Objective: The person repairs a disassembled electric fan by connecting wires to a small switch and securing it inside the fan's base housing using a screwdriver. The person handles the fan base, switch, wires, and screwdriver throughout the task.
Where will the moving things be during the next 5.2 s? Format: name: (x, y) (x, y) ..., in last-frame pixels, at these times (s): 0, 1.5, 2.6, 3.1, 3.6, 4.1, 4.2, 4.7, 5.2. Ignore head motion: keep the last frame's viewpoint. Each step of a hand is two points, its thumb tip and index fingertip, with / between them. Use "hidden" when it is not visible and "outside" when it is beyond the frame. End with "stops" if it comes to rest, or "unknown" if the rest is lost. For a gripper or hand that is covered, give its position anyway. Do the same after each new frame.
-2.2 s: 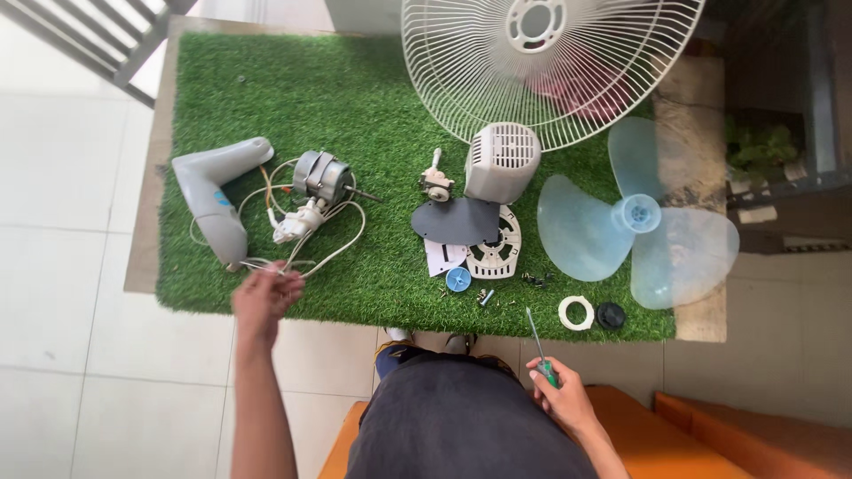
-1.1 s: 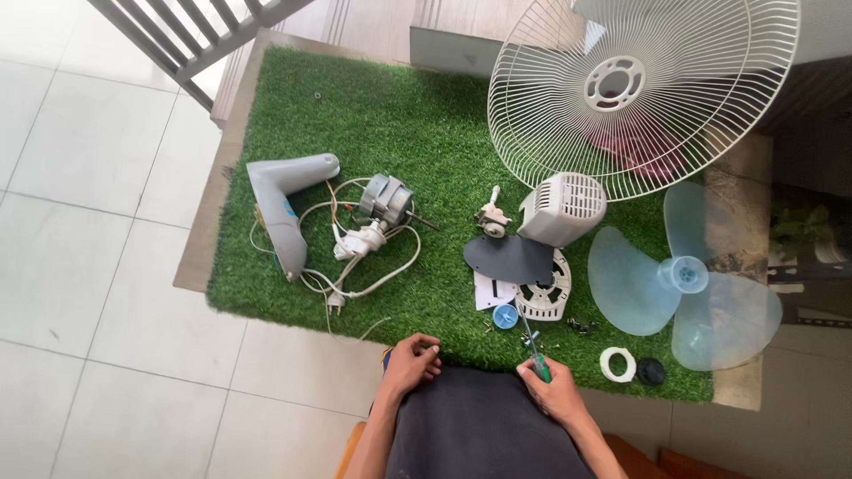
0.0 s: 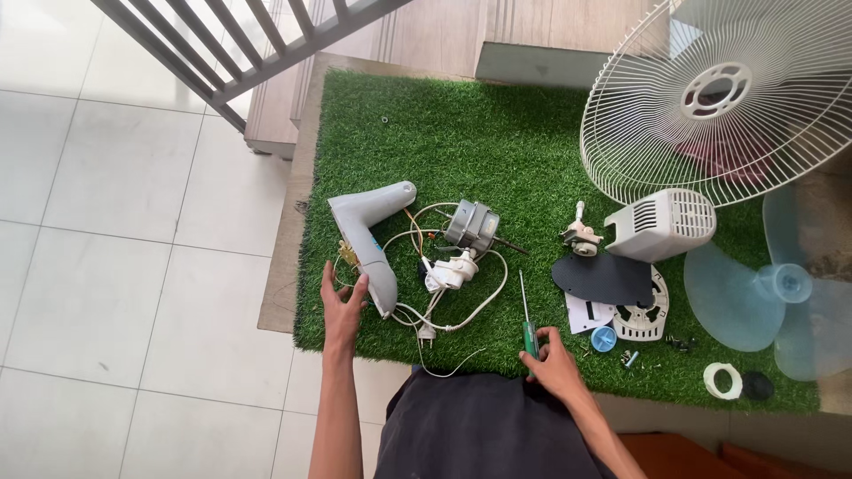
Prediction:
green-handled screwdriver: (527, 321) (539, 361) stops
gray plastic fan base housing: (363, 239) (394, 259) (407, 263) (408, 259) (416, 279) (432, 283) stops
small yellow wired switch: (347, 253) (378, 272) (373, 261) (378, 248) (394, 258) (395, 282) (400, 293) (388, 282) (402, 306)
left hand: (365, 276)/(327, 262) (380, 280)/(374, 263) (372, 268)/(365, 254) (373, 251)/(370, 236) (384, 261)/(389, 243) (382, 285)/(385, 268) (390, 294)/(393, 277) (375, 282)/(378, 265) (390, 304)/(395, 290)
right hand: (522, 354)/(538, 336) (418, 307)/(425, 268) (432, 301)/(428, 279) (432, 300)/(428, 279) (429, 293)/(437, 274) (453, 291)/(454, 266) (457, 287)/(458, 262) stops

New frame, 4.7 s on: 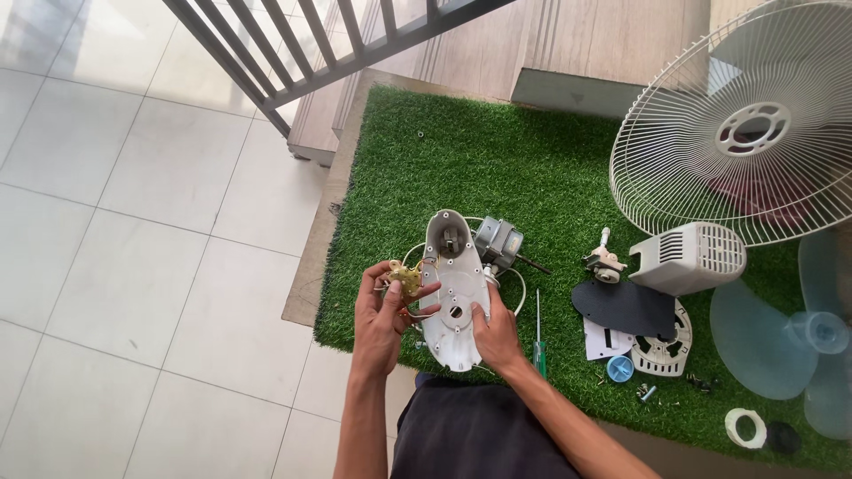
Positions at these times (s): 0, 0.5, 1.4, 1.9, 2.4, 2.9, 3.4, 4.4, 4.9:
gray plastic fan base housing: (453, 291) (454, 289) (456, 300) (471, 308) (482, 293) (478, 306) (478, 307) (518, 331) (526, 354)
small yellow wired switch: (406, 279) (417, 305) (394, 306) (397, 249) (447, 308) (413, 235) (473, 244) (483, 242) (509, 299)
left hand: (394, 281)/(397, 266) (406, 305)/(412, 292) (391, 303)/(398, 292) (399, 246)/(402, 234) (447, 305)/(458, 295) (415, 232)/(421, 226) (479, 235)/(488, 230) (479, 238)/(492, 224) (508, 292)/(520, 282)
right hand: (474, 302)/(477, 277) (475, 300)/(478, 275) (478, 307)/(480, 282) (495, 313)/(492, 287) (504, 301)/(499, 277) (502, 311)/(497, 289) (500, 307)/(495, 284) (541, 321)/(524, 303) (547, 336)/(516, 317)

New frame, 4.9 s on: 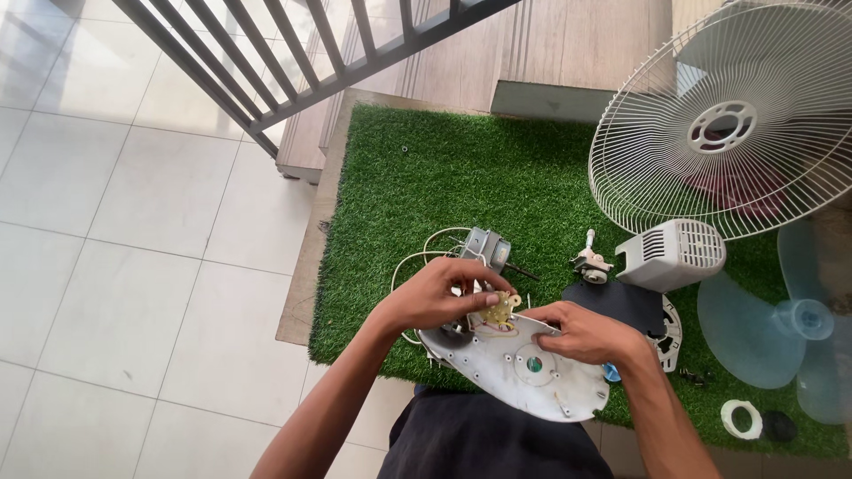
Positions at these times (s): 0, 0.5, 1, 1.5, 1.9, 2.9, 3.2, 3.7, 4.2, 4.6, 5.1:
gray plastic fan base housing: (519, 362) (525, 365) (514, 363) (510, 373) (508, 375) (504, 363) (506, 361) (504, 364) (499, 363) (490, 364) (487, 365)
small yellow wired switch: (498, 309) (497, 303) (490, 304) (517, 321) (509, 359) (471, 300) (476, 294) (474, 290) (523, 326) (517, 356) (512, 350)
left hand: (497, 302)/(508, 292) (497, 298)/(509, 289) (488, 293)/(497, 291) (514, 309)/(522, 306) (510, 349)/(520, 339) (468, 284)/(470, 285) (473, 282)/(472, 278) (469, 274)/(472, 273) (522, 310)/(526, 304) (522, 345)/(523, 338) (519, 340)/(521, 331)
right hand: (539, 344)/(508, 326) (547, 348)/(516, 331) (534, 345)/(508, 324) (517, 348)/(514, 342) (530, 347)/(501, 328) (527, 340)/(500, 323) (527, 338)/(501, 322) (525, 342)/(500, 325) (511, 338)/(514, 339) (514, 314)/(523, 341) (520, 303)/(528, 342)

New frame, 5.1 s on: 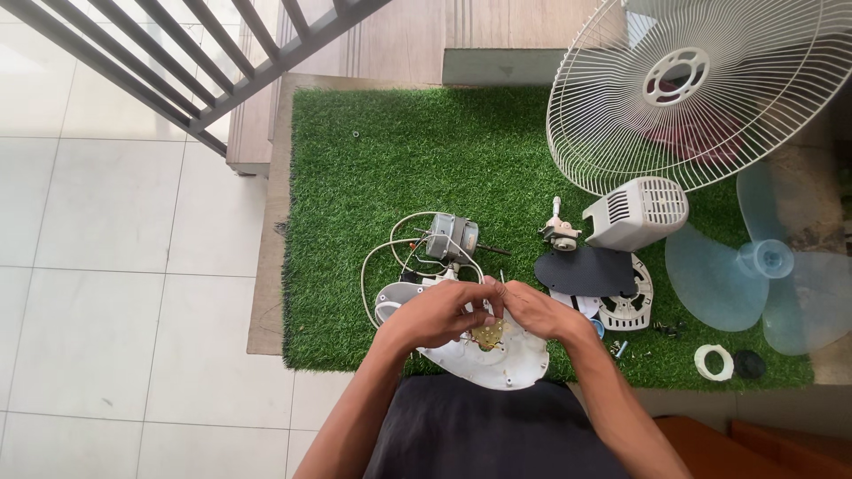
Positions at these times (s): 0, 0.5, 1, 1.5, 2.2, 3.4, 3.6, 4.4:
gray plastic fan base housing: (467, 346) (466, 342) (465, 339) (467, 333) (465, 334) (466, 329) (469, 329) (476, 330)
left hand: (493, 322)/(494, 312) (491, 311)/(495, 300) (494, 311)/(496, 301) (495, 334)/(498, 325) (490, 329)/(494, 320) (489, 327)/(491, 317) (494, 328)/(501, 318) (470, 336)/(483, 317)
right hand: (492, 280)/(506, 316) (493, 276)/(506, 306) (493, 271)/(504, 308) (489, 275)/(473, 306) (487, 277)/(470, 303) (520, 312)/(498, 286) (502, 330)/(495, 297) (513, 345)/(500, 301)

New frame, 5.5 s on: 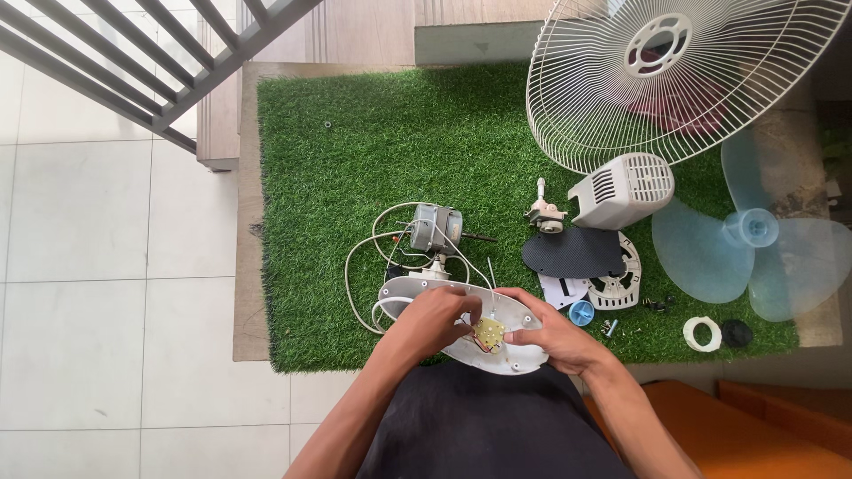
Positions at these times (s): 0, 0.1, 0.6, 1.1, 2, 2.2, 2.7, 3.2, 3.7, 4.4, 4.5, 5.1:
gray plastic fan base housing: (466, 329) (465, 331) (456, 342) (437, 334) (492, 361) (511, 358) (530, 354) (522, 352) (533, 345) stops
small yellow wired switch: (489, 334) (488, 337) (477, 354) (458, 353) (516, 378) (534, 374) (552, 375) (552, 372) (561, 383) stops
small metal screw: hidden hidden hidden hidden (572, 323) (571, 322) (589, 339) (573, 376) (566, 374) hidden hidden hidden
left hand: (468, 328)/(472, 319) (468, 333)/(469, 328) (398, 344)/(382, 346) (463, 359)/(448, 331) (531, 384)/(498, 352) (546, 378)/(514, 350) (567, 376)/(530, 349) (570, 375)/(539, 348) (577, 381)/(545, 360) stops
right hand: (505, 341)/(491, 296) (503, 345)/(492, 297) (495, 369)/(488, 317) (475, 368)/(478, 316) (579, 332)/(572, 324) (577, 330)/(572, 322) (598, 345)/(591, 336) (579, 380)/(572, 366) (572, 375)/(562, 365) (575, 379)/(574, 367) (577, 381)/(572, 367) (580, 385)/(571, 370)

